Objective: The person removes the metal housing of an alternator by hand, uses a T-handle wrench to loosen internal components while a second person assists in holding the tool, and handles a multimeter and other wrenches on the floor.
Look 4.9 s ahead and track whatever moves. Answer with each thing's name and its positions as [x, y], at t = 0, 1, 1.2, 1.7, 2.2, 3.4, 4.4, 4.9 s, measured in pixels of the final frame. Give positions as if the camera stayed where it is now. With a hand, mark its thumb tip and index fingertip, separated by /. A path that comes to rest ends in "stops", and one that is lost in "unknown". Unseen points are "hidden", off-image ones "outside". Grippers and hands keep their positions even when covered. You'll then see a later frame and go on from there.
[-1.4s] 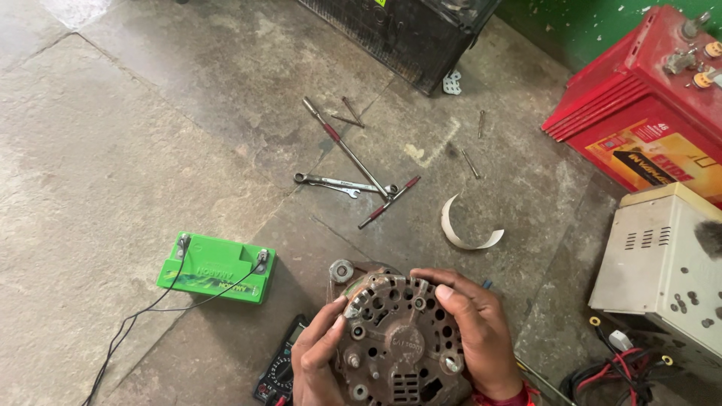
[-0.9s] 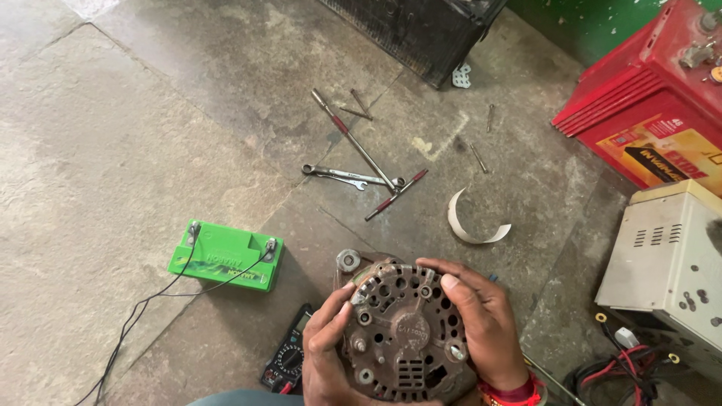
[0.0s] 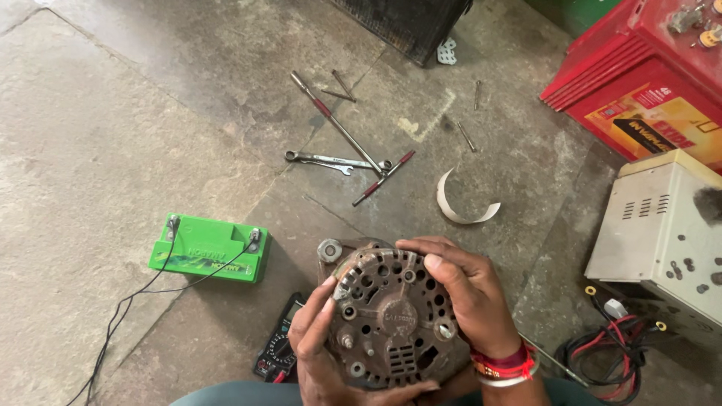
metal alternator: [393, 316] [374, 289] [375, 289] [389, 296] [372, 296] [410, 263] [406, 277] [405, 275]
left hand: [436, 378]/[329, 304] [303, 312]/[310, 276] [302, 308]/[312, 274] [301, 314]/[322, 295] [299, 263]/[303, 247] [369, 248]/[363, 224] [368, 247]/[366, 230] [365, 253]/[365, 233]
right hand: [432, 261]/[404, 250] [454, 263]/[421, 257] [453, 259]/[430, 246] [464, 273]/[433, 228] [370, 385]/[387, 279] [462, 306]/[386, 222] [442, 336]/[358, 240] [445, 332]/[372, 230]

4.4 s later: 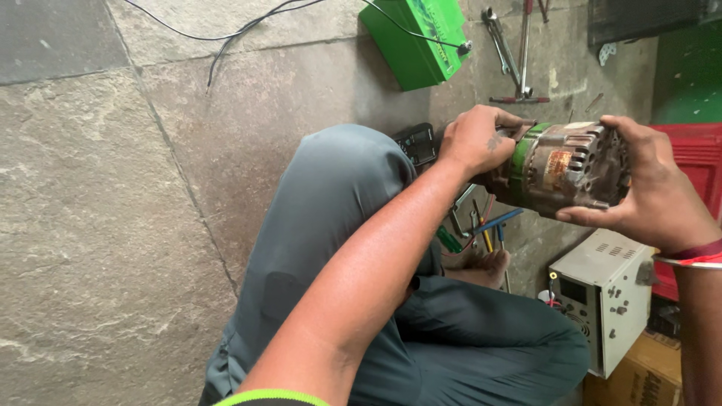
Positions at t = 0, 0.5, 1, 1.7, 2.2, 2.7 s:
metal alternator: [558, 169] [554, 168] [549, 165] [568, 172] [558, 171] [539, 171]
curved white paper strip: [499, 171] [499, 171] [499, 171] [499, 171] [550, 141] [545, 111]
left hand: [526, 134]/[524, 123] [522, 136]/[521, 125] [477, 161]/[461, 161] [550, 148]/[557, 103] [569, 120]/[546, 108] [567, 124]/[541, 113]
right hand: [561, 218]/[608, 113] [557, 218]/[603, 117] [568, 220]/[629, 137] [487, 187]/[492, 180] [590, 164]/[571, 146] [601, 162]/[555, 138]

